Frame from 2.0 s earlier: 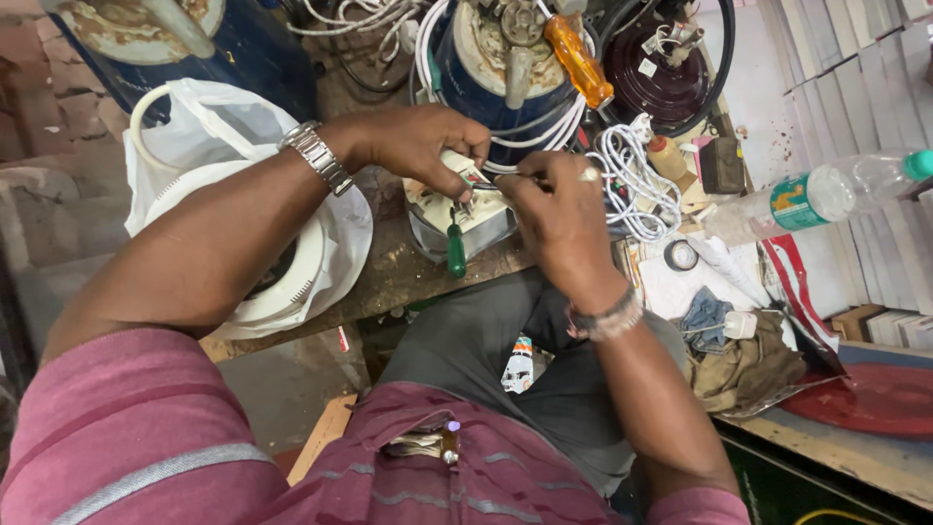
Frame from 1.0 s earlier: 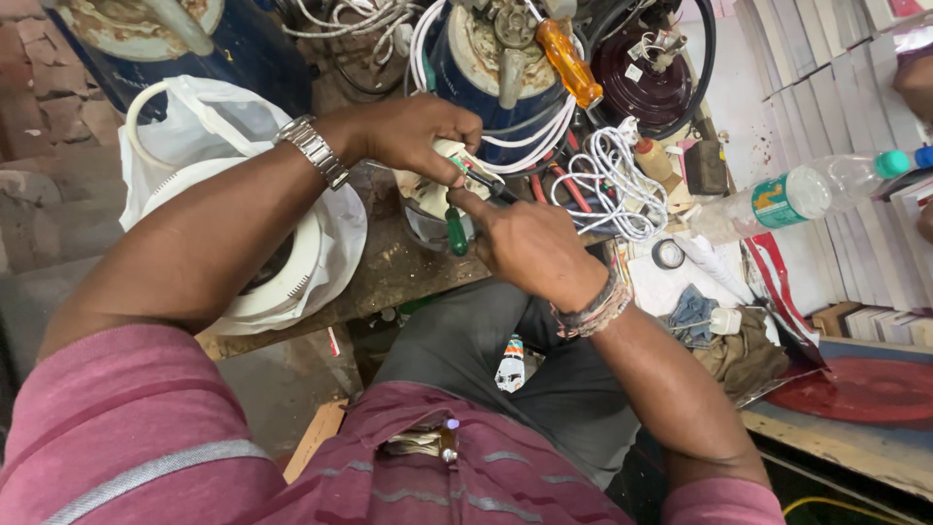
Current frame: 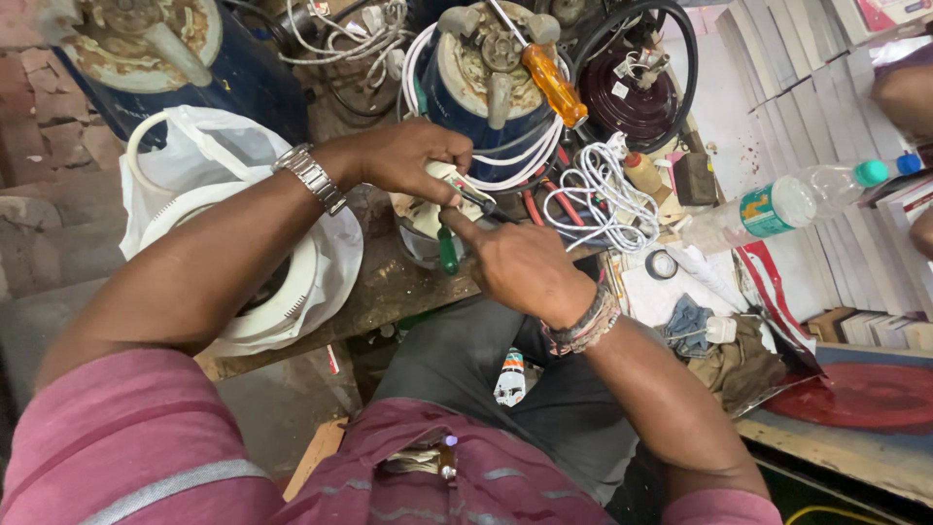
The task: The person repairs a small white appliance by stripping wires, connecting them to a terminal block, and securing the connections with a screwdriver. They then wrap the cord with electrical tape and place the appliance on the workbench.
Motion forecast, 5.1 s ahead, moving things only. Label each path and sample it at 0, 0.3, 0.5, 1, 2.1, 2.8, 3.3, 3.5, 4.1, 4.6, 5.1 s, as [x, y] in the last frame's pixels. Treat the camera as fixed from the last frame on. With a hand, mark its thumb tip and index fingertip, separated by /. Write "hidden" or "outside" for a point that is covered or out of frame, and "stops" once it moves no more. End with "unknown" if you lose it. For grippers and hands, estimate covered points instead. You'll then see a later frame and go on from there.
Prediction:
orange-handled screwdriver: [550, 82] [550, 82] [550, 82] [550, 82] [550, 82] [550, 82] [550, 82] [550, 82] [549, 75] [648, 90] [672, 209]
white power cord with black sleeve: [608, 201] [610, 202] [604, 198] [604, 199] [606, 201] [608, 200] [626, 208] stops
right hand: [477, 265]/[450, 210] [478, 263]/[451, 213] [496, 272]/[464, 213] [477, 266]/[447, 219] [482, 260]/[453, 217] [480, 240]/[451, 205] [560, 155]/[618, 90] [539, 148]/[617, 84] [542, 106]/[584, 74] [675, 115]/[710, 95] [695, 209]/[779, 170]

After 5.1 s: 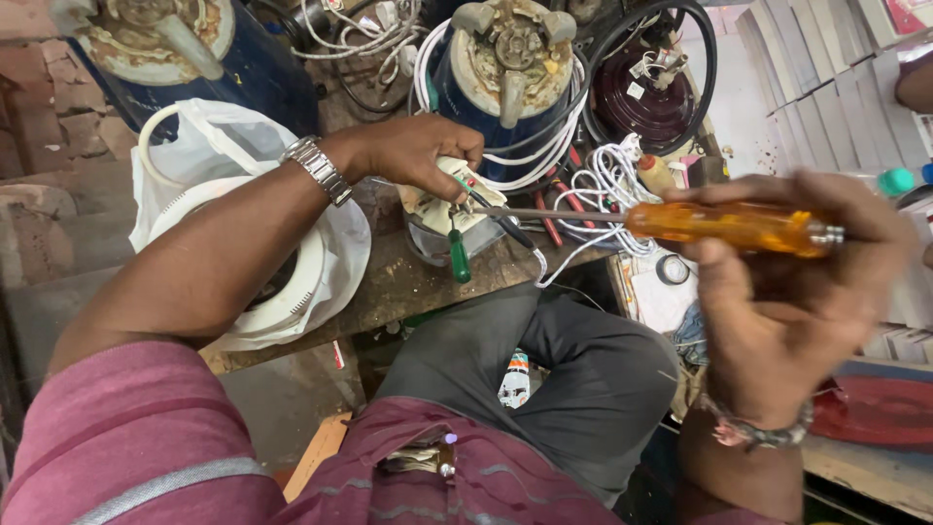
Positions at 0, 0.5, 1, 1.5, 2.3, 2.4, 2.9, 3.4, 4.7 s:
orange-handled screwdriver: [685, 223] [592, 208] [565, 201] [499, 249] [505, 232] [497, 249] [504, 244] [512, 236] [491, 223]
right hand: [709, 222]/[801, 184] [602, 222]/[656, 168] [574, 218]/[607, 147] [517, 287]/[495, 250] [503, 253]/[502, 184] [503, 266]/[497, 205] [512, 270]/[511, 216] [508, 258]/[529, 196] [552, 262]/[513, 212]

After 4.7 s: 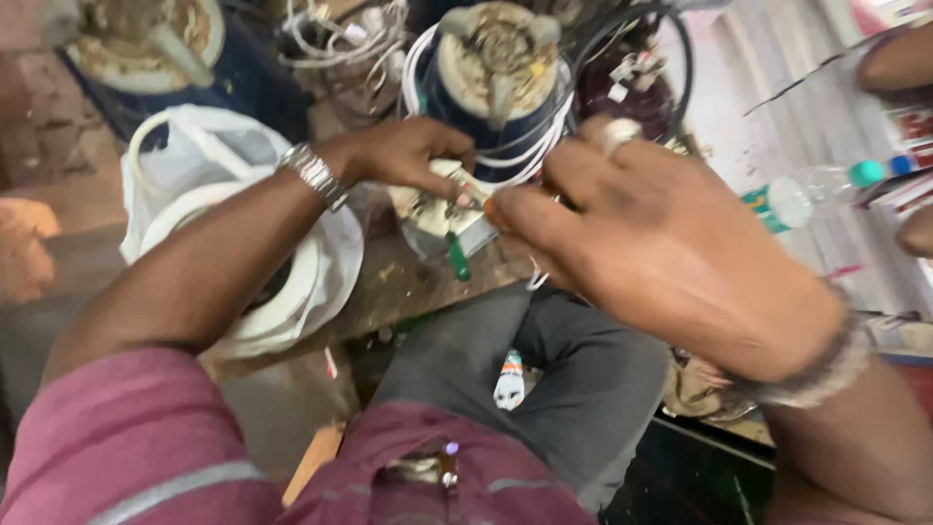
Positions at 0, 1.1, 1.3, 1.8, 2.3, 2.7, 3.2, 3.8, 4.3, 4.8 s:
orange-handled screwdriver: [493, 210] hidden hidden [532, 208] [528, 210] [525, 211] [520, 213] hidden hidden hidden
small white appliance (electric iron): [440, 214] [430, 223] [424, 221] [422, 223] [421, 221] [425, 244] [436, 232] [425, 229] stops
left hand: [461, 203]/[462, 185] [446, 200]/[460, 182] [448, 199]/[461, 184] [449, 198]/[470, 182] [445, 194]/[461, 190] [450, 200]/[468, 190] [455, 208]/[483, 174] [449, 201]/[470, 178] [452, 203]/[482, 184] [453, 199]/[480, 179]
right hand: [551, 251]/[511, 203] [516, 241]/[486, 193] [471, 246]/[475, 187] [468, 253]/[459, 180] [468, 247]/[474, 178] [491, 249]/[454, 196] [491, 224]/[486, 184] [488, 219]/[545, 165] [491, 230]/[539, 164] [493, 234]/[519, 178]

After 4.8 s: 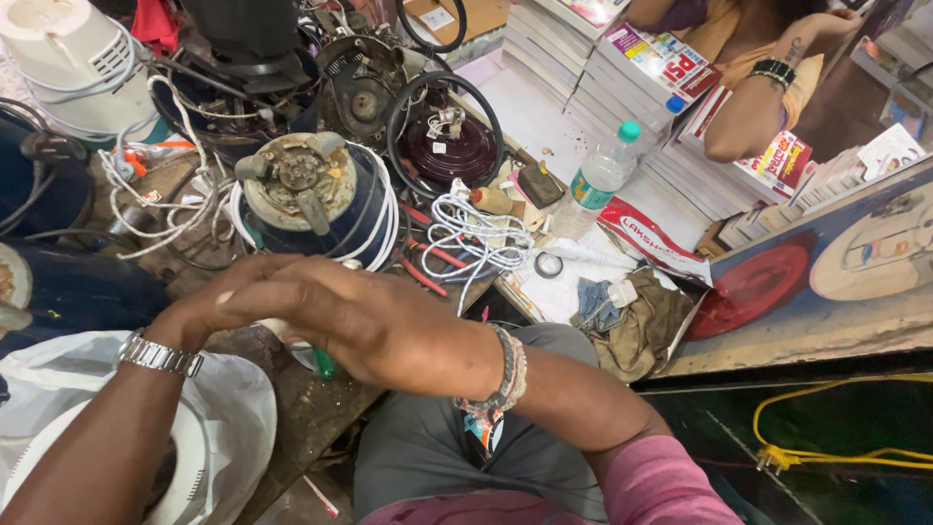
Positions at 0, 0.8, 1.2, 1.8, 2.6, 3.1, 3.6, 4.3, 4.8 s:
orange-handled screwdriver: hidden hidden [320, 287] hidden hidden [364, 259] [376, 263] [347, 279] [326, 274]
small white appliance (electric iron): [300, 350] [309, 359] [328, 347] [307, 350] [305, 331] [327, 308] [314, 320] [323, 317] [311, 349]
left hand: [305, 308]/[329, 278] [304, 313]/[325, 273] [314, 322]/[332, 278] [313, 306]/[324, 270] [315, 309]/[313, 286] [322, 298]/[325, 269] [323, 297]/[322, 291] [320, 303]/[321, 285] [301, 318]/[321, 290]
right hand: [281, 341]/[233, 301] [263, 351]/[226, 292] [297, 331]/[274, 361] [284, 257]/[249, 277] [318, 234]/[299, 252] [354, 282]/[343, 247] [388, 277]/[384, 218] [352, 315]/[338, 241] [271, 317]/[278, 280]

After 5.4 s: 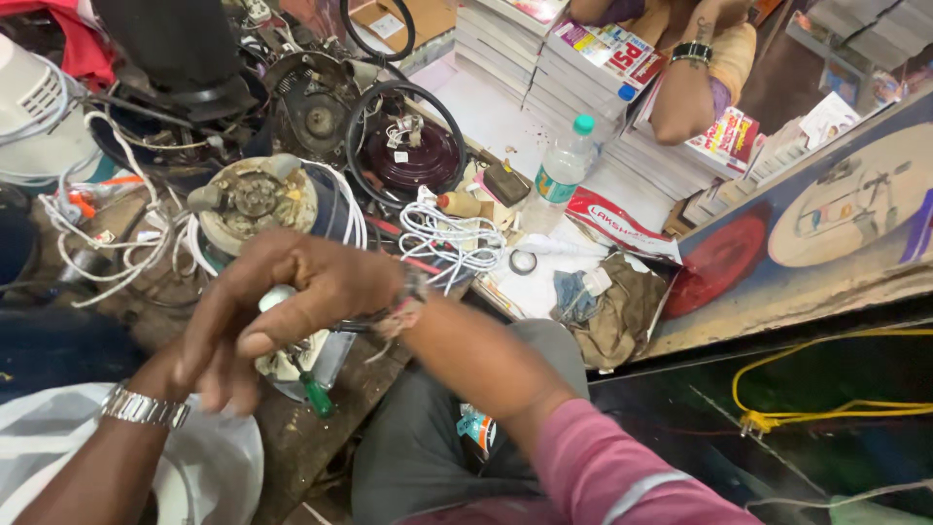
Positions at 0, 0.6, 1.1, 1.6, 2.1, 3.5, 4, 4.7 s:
small white appliance (electric iron): [302, 359] [299, 359] [282, 367] [304, 363] [300, 353] [310, 356] [285, 356] [265, 354]
left hand: [288, 339]/[290, 289] [301, 334]/[301, 286] [288, 341]/[296, 303] [286, 347]/[293, 285] [289, 328]/[296, 300] [285, 329]/[288, 296] [283, 327]/[292, 304] [280, 321]/[281, 284]
right hand: [249, 339]/[214, 357] [251, 300]/[245, 328] [275, 298]/[256, 315] [268, 317]/[240, 346] [258, 315]/[259, 351] [233, 316]/[229, 358] [284, 253]/[258, 268] [281, 282]/[256, 280]

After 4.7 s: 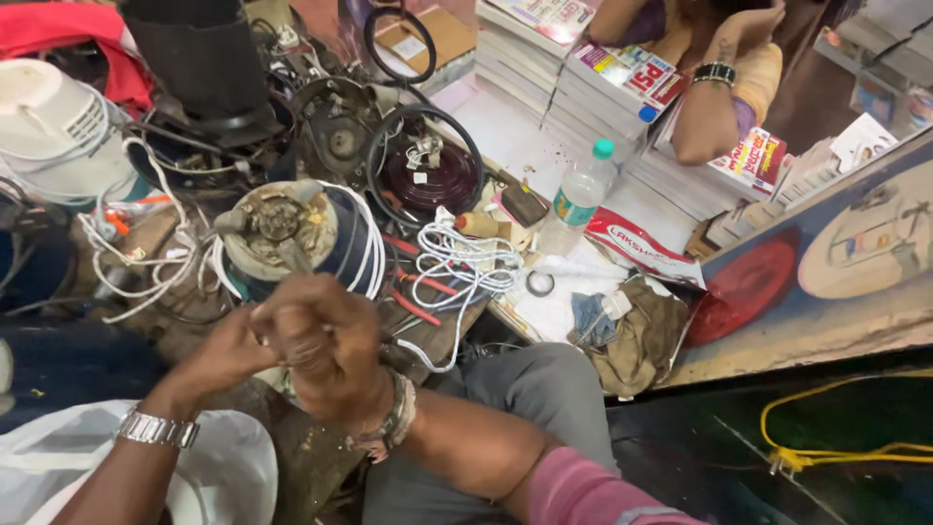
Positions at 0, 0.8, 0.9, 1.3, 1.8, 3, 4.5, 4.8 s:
orange-handled screwdriver: hidden [268, 333] [283, 327] [298, 334] [257, 375] [450, 285] [374, 291] [374, 291]
small white appliance (electric iron): [280, 379] [311, 387] [311, 379] [314, 370] [311, 375] [300, 376] [309, 369] [308, 371]
white power cord with black sleeve: [465, 264] [465, 264] [465, 264] [465, 264] [465, 264] [465, 264] [426, 285] [418, 287]
left hand: [296, 345]/[300, 306] [303, 355]/[305, 291] [304, 352]/[311, 282] [318, 350]/[313, 339] [311, 352]/[307, 343] [304, 320]/[288, 342] [297, 300]/[315, 329] [298, 305]/[312, 332]
right hand: [299, 317]/[273, 313] [248, 358]/[224, 323] [276, 357]/[230, 308] [315, 339]/[281, 300] [290, 372]/[228, 356] [456, 285]/[489, 236] [380, 355]/[374, 338] [374, 346]/[366, 329]

